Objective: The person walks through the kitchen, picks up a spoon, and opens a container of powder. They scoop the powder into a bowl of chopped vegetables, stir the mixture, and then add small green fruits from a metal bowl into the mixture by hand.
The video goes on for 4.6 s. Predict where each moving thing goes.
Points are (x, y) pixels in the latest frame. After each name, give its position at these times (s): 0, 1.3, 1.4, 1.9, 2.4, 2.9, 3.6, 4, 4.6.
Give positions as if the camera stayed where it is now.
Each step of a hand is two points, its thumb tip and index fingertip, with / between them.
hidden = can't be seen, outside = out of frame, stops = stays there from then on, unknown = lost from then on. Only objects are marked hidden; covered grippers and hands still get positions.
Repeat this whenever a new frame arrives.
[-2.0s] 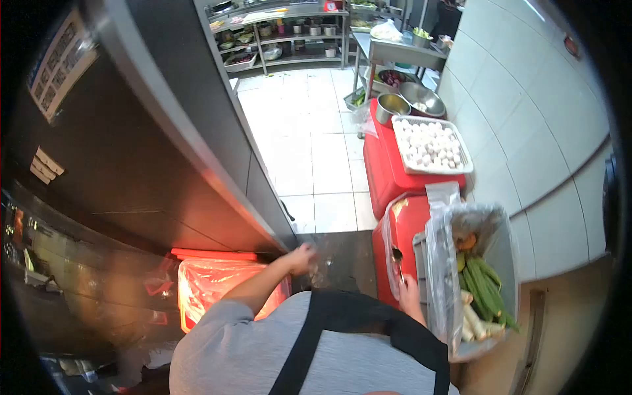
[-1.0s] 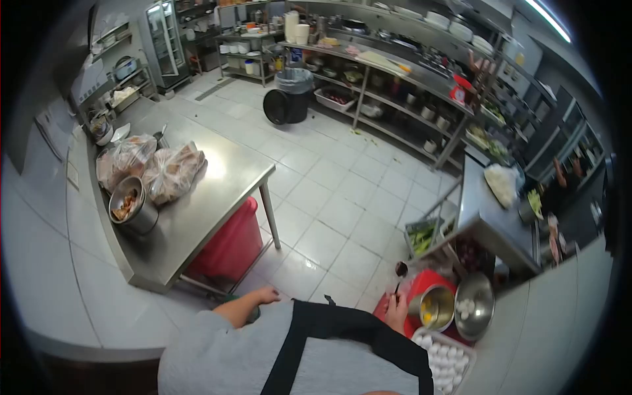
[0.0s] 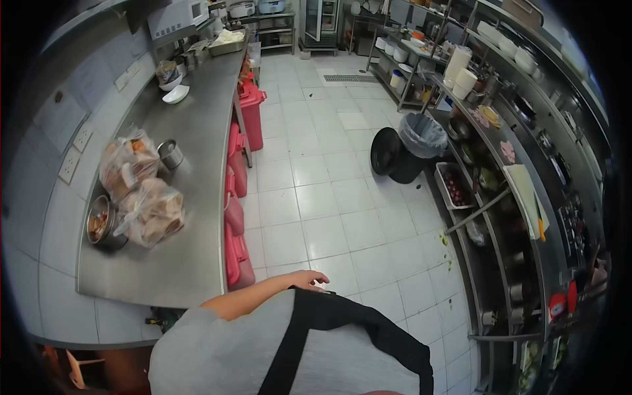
metal spoon: hidden (412, 119) (407, 103) (407, 88) (406, 77) (410, 63) (401, 73) (391, 73) (396, 72)
translucent container of white powder: hidden hidden hidden hidden hidden (440, 135) (440, 135) (439, 139) (431, 115)
round orange lid: hidden hidden hidden hidden hidden (444, 128) (444, 128) (443, 138) (437, 114)
left hand: (321, 288)/(325, 278) (311, 150)/(307, 151) (310, 144)/(306, 145) (343, 74)/(341, 75) (339, 82)/(336, 83) (408, 60)/(407, 64) (400, 71)/(399, 72) (390, 71)/(390, 72) (395, 71)/(394, 72)
right hand: (393, 331)/(394, 333) (412, 125)/(412, 126) (409, 106)/(409, 108) (407, 124)/(407, 127) (405, 78)/(405, 79) (408, 61)/(408, 63) (437, 117)/(436, 117) (440, 137)/(439, 140) (434, 116)/(434, 116)

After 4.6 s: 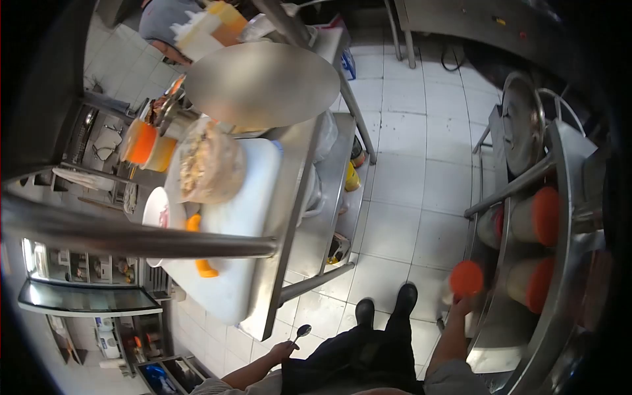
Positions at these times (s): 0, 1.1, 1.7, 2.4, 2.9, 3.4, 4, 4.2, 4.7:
metal spoon: (296, 338) outside outside outside outside outside outside outside (121, 339)
translucent container of white powder: (455, 287) hidden outside outside outside outside outside outside (145, 365)
round orange lid: (466, 278) outside outside outside outside outside outside outside (133, 363)
left hand: (295, 348)/(298, 350) outside outside outside outside outside outside outside (128, 350)/(129, 347)
right hand: (466, 290)/(465, 293) outside/(257, 387) outside outside outside outside outside outside (140, 376)/(144, 376)

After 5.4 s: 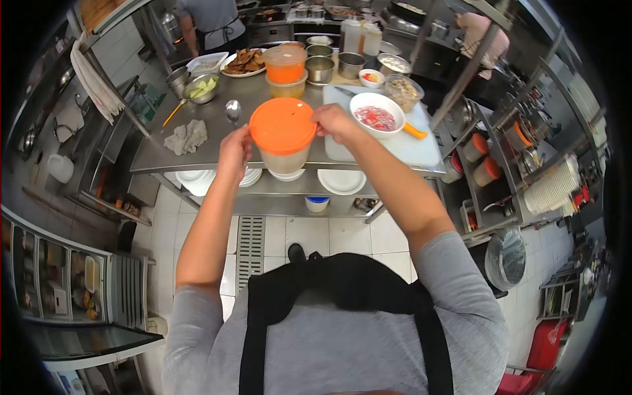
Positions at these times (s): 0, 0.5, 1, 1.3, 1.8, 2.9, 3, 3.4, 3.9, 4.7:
metal spoon: (236, 124) (231, 126) (245, 115) (249, 109) (244, 114) (235, 88) (243, 84) (217, 100) (255, 74) (295, 101)
translucent container of white powder: (285, 158) (285, 145) (281, 143) (286, 138) (290, 140) (282, 128) (288, 127) (285, 114) stops
round orange lid: (283, 125) (273, 113) (279, 113) (278, 108) (276, 108) (287, 102) (286, 99) (310, 68) (314, 96) (314, 96)
left hand: (245, 128)/(251, 134) (269, 137)/(242, 125) (285, 141)/(261, 121) (291, 136)/(269, 120) (286, 136)/(259, 116) (274, 115)/(253, 93) (278, 112)/(256, 86) (231, 108)/(219, 96) (264, 77)/(267, 70) (286, 125)/(250, 101)
right hand: (310, 118)/(309, 119) (261, 121)/(271, 84) (291, 122)/(254, 99) (289, 125)/(260, 93) (279, 119)/(255, 85) (289, 75)/(285, 73) (285, 69)/(282, 62) (309, 55)/(294, 45) (274, 94)/(271, 86) (310, 101)/(305, 99)

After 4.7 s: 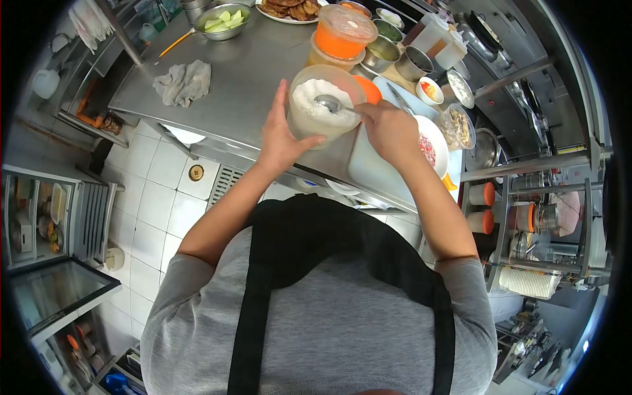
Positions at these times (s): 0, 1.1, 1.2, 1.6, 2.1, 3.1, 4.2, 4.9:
metal spoon: (347, 109) (344, 113) (349, 111) (398, 111) (453, 163) hidden hidden (455, 182)
translucent container of white powder: (323, 109) (325, 108) (325, 108) (325, 108) (325, 108) (325, 108) (328, 135) (416, 278)
round orange lid: (365, 92) (365, 92) (365, 92) (365, 92) (365, 92) (398, 60) (314, 100) (401, 238)
left hand: (321, 138)/(282, 83) (263, 110)/(242, 86) (264, 110)/(243, 86) (260, 110)/(241, 87) (370, 87)/(376, 74) (425, 109)/(425, 94) (301, 79)/(296, 65) (420, 245)/(417, 239)
right hand: (367, 119)/(361, 111) (370, 119)/(362, 114) (377, 121)/(369, 114) (425, 131)/(418, 123) (462, 179)/(464, 170) (425, 81)/(428, 69) (357, 86)/(356, 91) (450, 278)/(450, 267)

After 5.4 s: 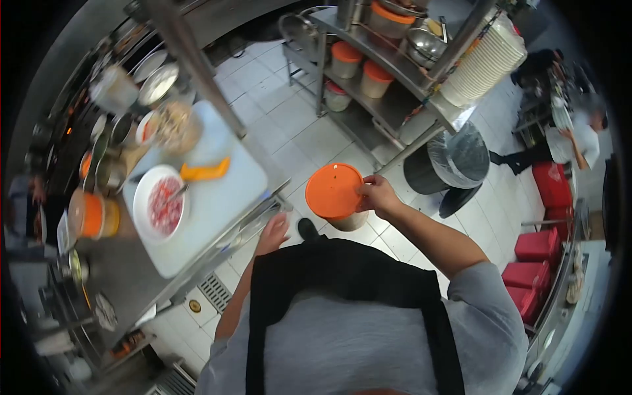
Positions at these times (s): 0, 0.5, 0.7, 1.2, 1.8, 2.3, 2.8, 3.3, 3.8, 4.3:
metal spoon: (177, 195) (177, 195) (177, 195) (177, 195) (344, 345) (403, 390) outside outside (491, 385) (489, 378)
translucent container of white powder: (348, 216) (379, 120) (394, 114) hidden hidden hidden hidden hidden hidden hidden
round orange lid: (335, 192) (390, 103) (402, 98) hidden hidden hidden hidden hidden hidden hidden
white bowl of chopped vegetables: (161, 203) (160, 205) (160, 201) (168, 224) (349, 367) outside outside (473, 388) (492, 376) (492, 370)
left hand: (282, 224)/(283, 216) (160, 262)/(167, 259) (159, 229)/(178, 221) (189, 240)/(189, 231) (377, 363)/(361, 372) (435, 384)/(430, 387) (449, 391)/(447, 389) (480, 378)/(479, 376) (499, 366)/(497, 365) (498, 361)/(498, 358)
right hand: (357, 188)/(361, 181) (394, 111)/(395, 112) (397, 106)/(400, 107) (354, 129)/(354, 125) (377, 351)/(360, 348) outside outside outside (483, 394)/(484, 393) (484, 384)/(482, 386)

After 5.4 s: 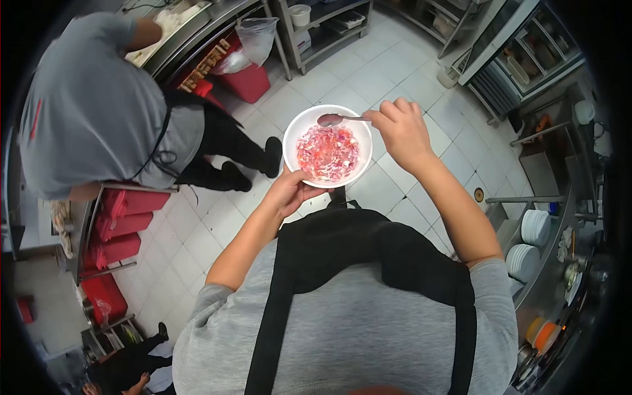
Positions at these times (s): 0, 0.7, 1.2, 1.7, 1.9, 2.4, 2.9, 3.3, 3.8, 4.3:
metal spoon: (348, 118) (376, 44) outside outside outside outside outside outside stops
white bowl of chopped vegetables: (327, 146) (350, 28) outside outside outside outside outside stops
left hand: (312, 174)/(313, 156) (343, 40)/(330, 37) outside/(332, 0) outside outside outside outside outside outside outside
right hand: (383, 125)/(371, 117) (385, 25)/(382, 23) outside outside outside outside outside outside outside outside

